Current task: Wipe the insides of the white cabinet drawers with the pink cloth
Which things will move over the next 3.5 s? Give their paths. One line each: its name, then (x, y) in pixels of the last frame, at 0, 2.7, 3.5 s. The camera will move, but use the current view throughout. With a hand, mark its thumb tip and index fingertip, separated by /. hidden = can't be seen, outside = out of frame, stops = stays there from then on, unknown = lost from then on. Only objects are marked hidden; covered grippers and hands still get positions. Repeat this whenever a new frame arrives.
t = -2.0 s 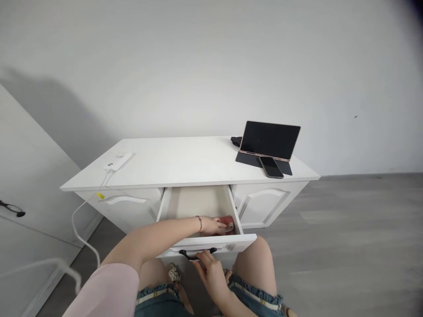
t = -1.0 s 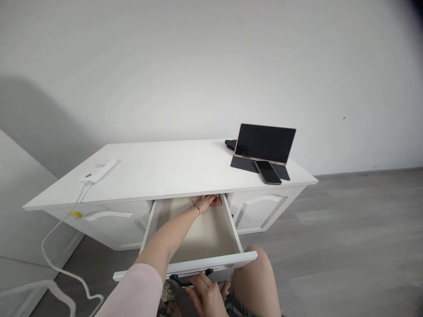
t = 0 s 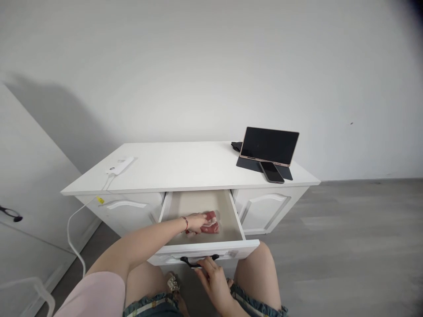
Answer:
pink cloth: (209, 223) (196, 223) (199, 230)
left hand: (200, 233)/(211, 226) (184, 229)/(197, 221) (191, 227)/(200, 229)

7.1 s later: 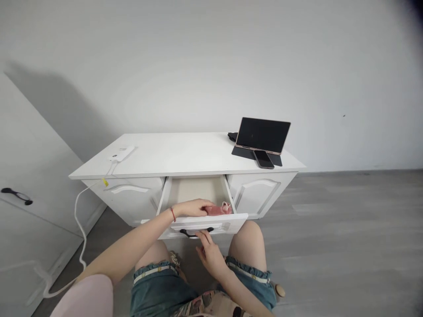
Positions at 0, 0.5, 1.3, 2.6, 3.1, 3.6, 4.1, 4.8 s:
pink cloth: hidden (231, 227) (166, 230) (233, 235) (206, 245) (164, 240) (165, 231) (187, 233)
right hand: (201, 248)/(194, 234) (224, 248)/(218, 243) (236, 218)/(232, 213) stops

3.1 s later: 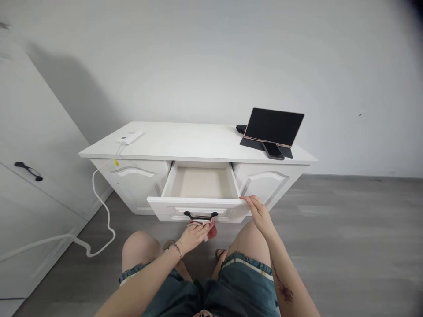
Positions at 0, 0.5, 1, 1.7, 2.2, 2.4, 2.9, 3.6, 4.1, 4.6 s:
pink cloth: (210, 230) (167, 221) (170, 209) (192, 214) (191, 213) (190, 211) (205, 213) (185, 212) (177, 219) hidden
left hand: (202, 231)/(212, 226) (160, 226)/(175, 222) (167, 211)/(177, 207) (187, 223)/(201, 215) (183, 223)/(196, 218) (179, 219)/(193, 216) (197, 220)/(206, 217) (178, 219)/(187, 216) (179, 226)/(169, 217) unknown

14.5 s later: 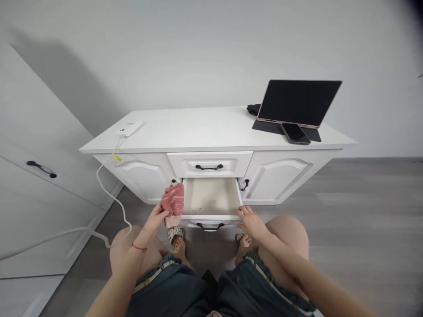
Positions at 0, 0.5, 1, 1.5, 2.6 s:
pink cloth: (173, 202) (178, 208) (182, 213) (191, 206) (233, 209)
white drawer with black handle: (210, 205) (209, 202) (209, 197) (210, 194) (212, 192)
right hand: (239, 221)/(235, 215) (239, 214)/(239, 211) (235, 205)/(237, 203) (238, 196)/(238, 199) (244, 193)/(242, 194)

